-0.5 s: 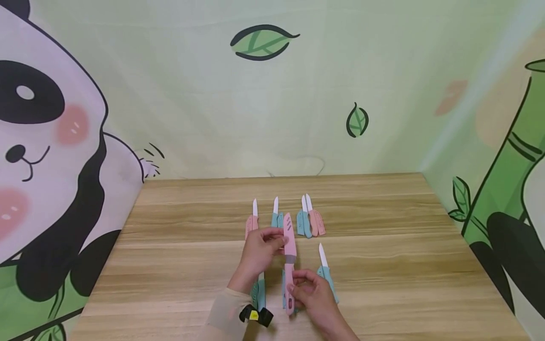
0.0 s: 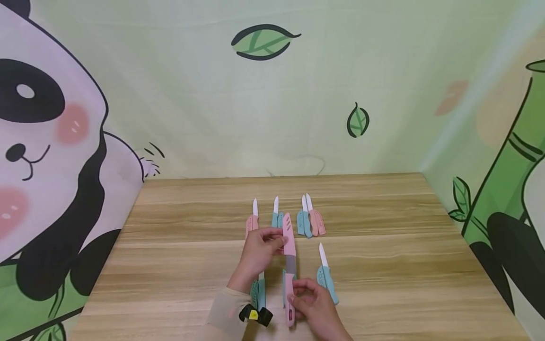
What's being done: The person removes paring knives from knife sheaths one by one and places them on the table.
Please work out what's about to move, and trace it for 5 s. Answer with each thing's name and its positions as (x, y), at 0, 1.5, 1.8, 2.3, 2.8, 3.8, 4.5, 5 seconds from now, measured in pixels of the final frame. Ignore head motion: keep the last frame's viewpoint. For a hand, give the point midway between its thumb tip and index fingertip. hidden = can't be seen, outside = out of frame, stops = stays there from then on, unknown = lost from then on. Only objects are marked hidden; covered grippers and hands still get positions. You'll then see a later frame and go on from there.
pink-handled paring knife with steel blade: (290, 278) (293, 290) (293, 290) (292, 292) (291, 295) (291, 298) (293, 294) (288, 282)
pink slotted knife sheath: (289, 235) (289, 232) (287, 231) (285, 229) (283, 225) (284, 226) (277, 231) (261, 245)
left hand: (282, 230) (282, 226) (281, 226) (280, 224) (277, 221) (278, 221) (271, 225) (257, 237)
right hand: (284, 282) (286, 296) (286, 297) (288, 299) (287, 302) (287, 305) (288, 302) (282, 285)

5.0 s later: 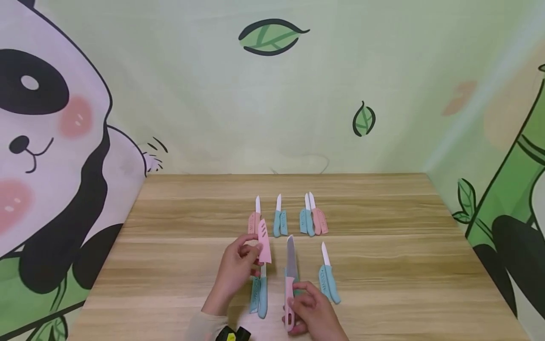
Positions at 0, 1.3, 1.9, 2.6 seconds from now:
pink-handled paring knife with steel blade: (290, 280) (246, 251) (237, 248) (235, 243)
pink slotted knife sheath: (264, 242) (232, 261) (227, 260) (226, 257)
left hand: (260, 235) (231, 262) (225, 258) (225, 253)
right hand: (284, 283) (246, 261) (237, 253) (237, 250)

